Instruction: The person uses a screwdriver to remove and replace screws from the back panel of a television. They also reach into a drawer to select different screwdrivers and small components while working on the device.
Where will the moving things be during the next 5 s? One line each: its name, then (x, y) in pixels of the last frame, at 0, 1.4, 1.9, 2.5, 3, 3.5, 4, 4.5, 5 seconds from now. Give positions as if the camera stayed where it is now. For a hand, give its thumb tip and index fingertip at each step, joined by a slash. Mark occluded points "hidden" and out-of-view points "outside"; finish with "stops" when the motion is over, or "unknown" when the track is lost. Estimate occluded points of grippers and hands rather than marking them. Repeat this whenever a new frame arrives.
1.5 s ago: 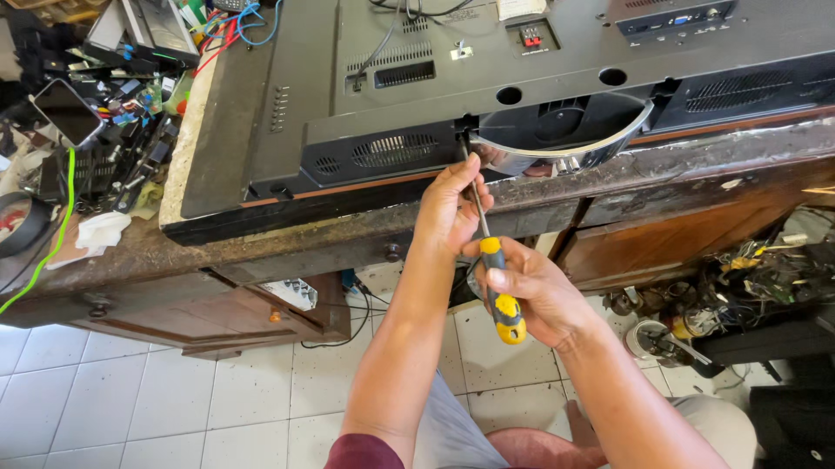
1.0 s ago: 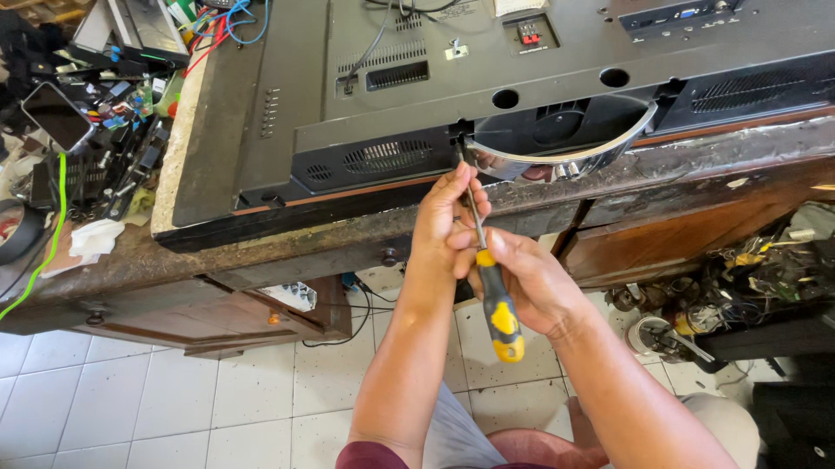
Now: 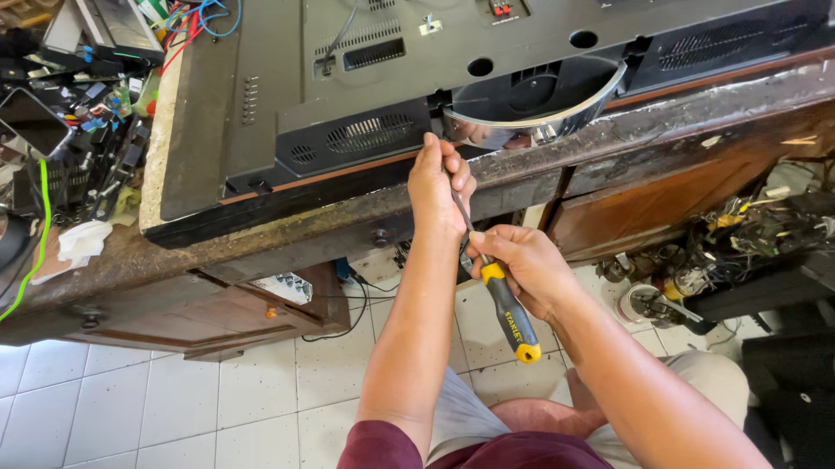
yellow and black screwdriver: (493, 275) (477, 211) (468, 208) (488, 204) (487, 207) (473, 212) (479, 215) (479, 209) (484, 214)
left hand: (433, 129)/(456, 145) (439, 123)/(454, 128) (437, 116)/(457, 129) (439, 117)/(465, 130) (443, 120)/(462, 132) (437, 120)/(462, 131) (441, 117)/(458, 133) (437, 144)/(462, 153) (448, 132)/(479, 130)
right hand: (473, 238)/(482, 256) (483, 249)/(486, 215) (457, 269)/(488, 205) (495, 263)/(505, 211) (502, 266)/(523, 218) (496, 247)/(475, 233) (462, 195)/(462, 208) (454, 172)/(450, 190) (461, 172)/(463, 182)

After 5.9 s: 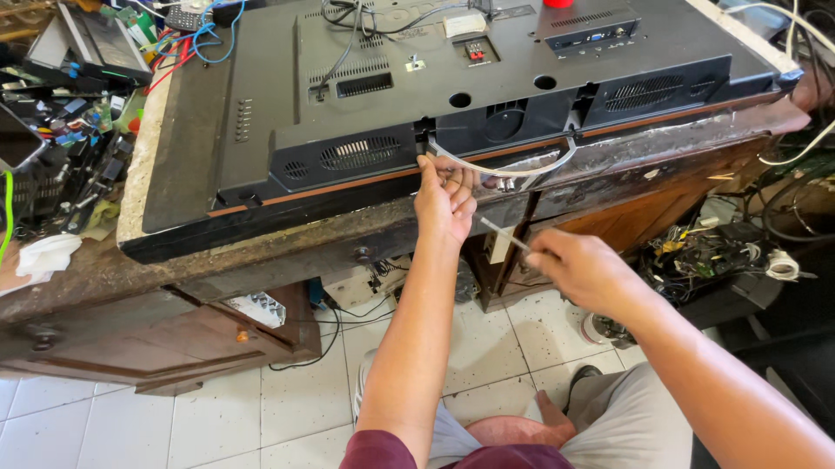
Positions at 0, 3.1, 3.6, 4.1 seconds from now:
yellow and black screwdriver: (535, 253) hidden hidden (809, 376)
TV stand with chrome-rimmed neck: (502, 167) hidden (740, 351) (740, 351)

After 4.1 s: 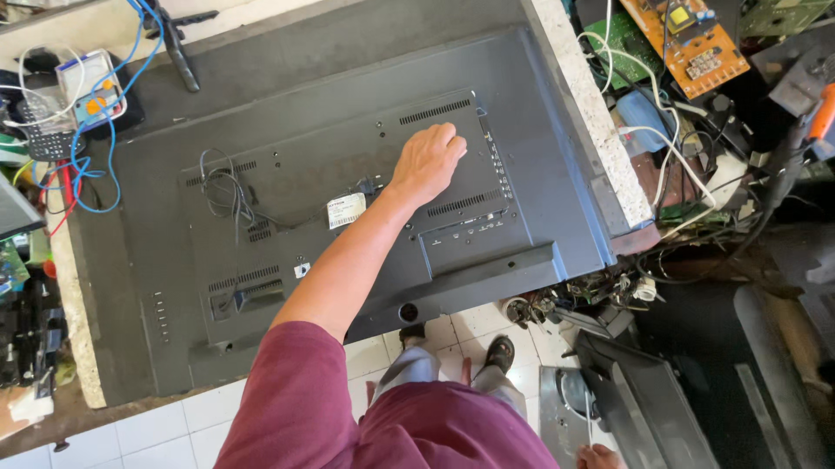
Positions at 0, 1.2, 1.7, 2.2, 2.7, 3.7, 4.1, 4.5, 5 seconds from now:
yellow and black screwdriver: (591, 446) (665, 212) (543, 112) (541, 109) (539, 126) (531, 110) (549, 110) (563, 108) (566, 59)
left hand: (458, 146)/(448, 155) (496, 170)/(503, 147) (526, 143)/(524, 143) (519, 144)/(519, 146) (524, 148)/(522, 155) (528, 136)/(516, 144) (522, 155)/(512, 147) (511, 160)/(510, 158) (498, 154)/(506, 155)
right hand: (574, 448)/(573, 468) (677, 257)/(699, 210) (537, 101)/(560, 61) (541, 97)/(559, 61) (517, 106)/(572, 82) (523, 116)/(544, 72) (555, 108)/(546, 91) (565, 111)/(577, 71) (585, 19)/(609, 10)

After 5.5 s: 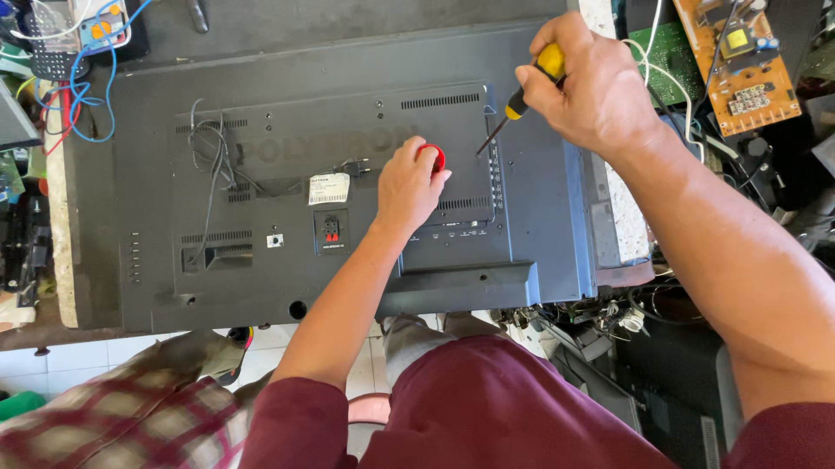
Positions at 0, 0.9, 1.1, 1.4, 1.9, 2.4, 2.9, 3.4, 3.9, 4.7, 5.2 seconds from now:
yellow and black screwdriver: (515, 109) (490, 137) (486, 123) (494, 128) (499, 99) (510, 128) (587, 151) (569, 208) (536, 219) (524, 204) (515, 214)
left hand: (446, 169)/(431, 160) (489, 145)/(475, 155) (495, 138)/(484, 144) (495, 137)/(478, 148) (497, 136)/(478, 142) (479, 158)/(476, 156) (485, 148)/(475, 150) (414, 148)/(408, 148) (501, 216)/(509, 203) (518, 226)/(510, 227) (517, 225)/(507, 224)
right hand: (526, 73)/(544, 49) (502, 147)/(477, 150) (483, 121)/(515, 90) (483, 109)/(501, 72) (482, 120)/(489, 69) (518, 127)/(521, 94) (613, 120)/(642, 91) (602, 187)/(616, 171) (537, 216)/(560, 199) (518, 232)/(535, 198) (526, 241)/(505, 205)

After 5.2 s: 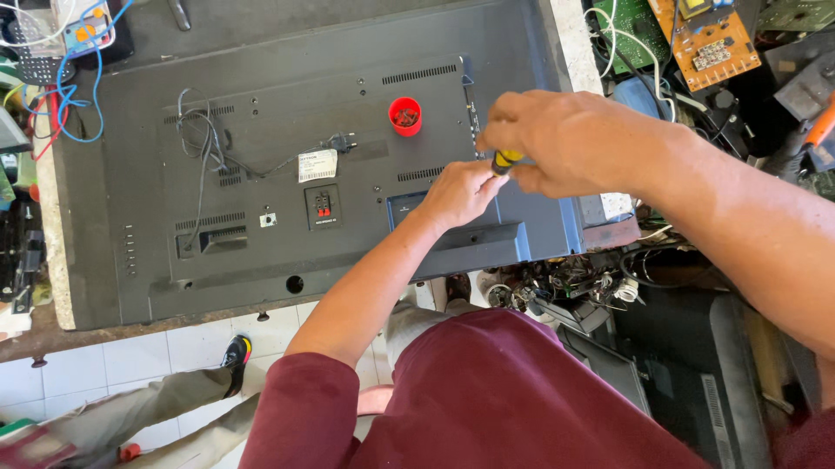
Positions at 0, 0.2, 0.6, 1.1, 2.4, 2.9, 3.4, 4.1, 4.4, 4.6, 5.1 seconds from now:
yellow and black screwdriver: (502, 162) (497, 176) (521, 158) (472, 172) (447, 180) (437, 187) (440, 193) (506, 154) (652, 119) (618, 166) (602, 171)
left hand: (505, 179)/(495, 180) (512, 186)/(503, 177) (497, 190)/(491, 181) (444, 199)/(439, 194) (411, 193)/(422, 183) (443, 208)/(431, 211) (451, 205)/(432, 210) (442, 213)/(439, 215) (436, 191)/(432, 194) (417, 145)/(419, 143) (421, 127)/(422, 126)
right hand: (513, 175)/(491, 145) (495, 165)/(531, 149) (542, 166)/(545, 137) (471, 165)/(473, 135) (441, 211)/(439, 178) (421, 205)/(438, 175) (430, 218)/(425, 197) (531, 159)/(531, 130) (656, 153)/(662, 118) (627, 188)/(635, 171) (605, 196)/(621, 181)

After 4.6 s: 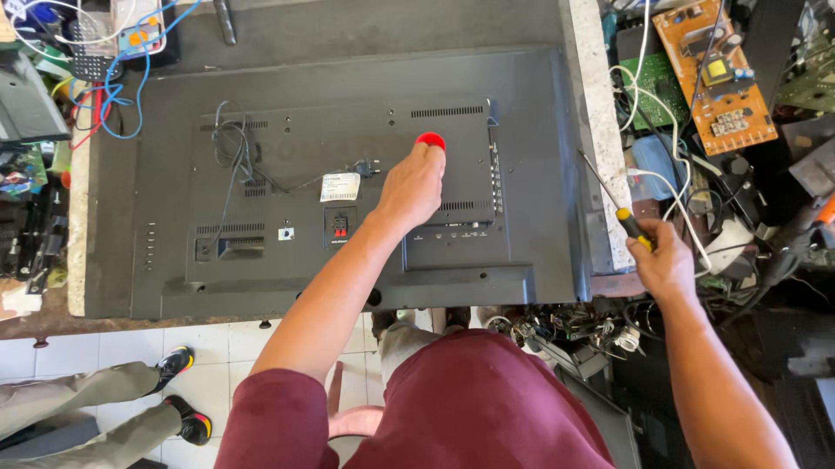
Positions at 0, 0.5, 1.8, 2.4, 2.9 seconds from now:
yellow and black screwdriver: (625, 216) (610, 218) (409, 234) (393, 218) (393, 218)
left hand: (433, 177)/(436, 177) (439, 160)/(440, 159) (355, 318)/(351, 318) (302, 323)/(297, 327) (290, 328)/(293, 334)
right hand: (632, 240)/(641, 224) (610, 244)/(628, 231) (389, 264)/(407, 253) (388, 261)/(410, 251) (455, 304)/(479, 280)

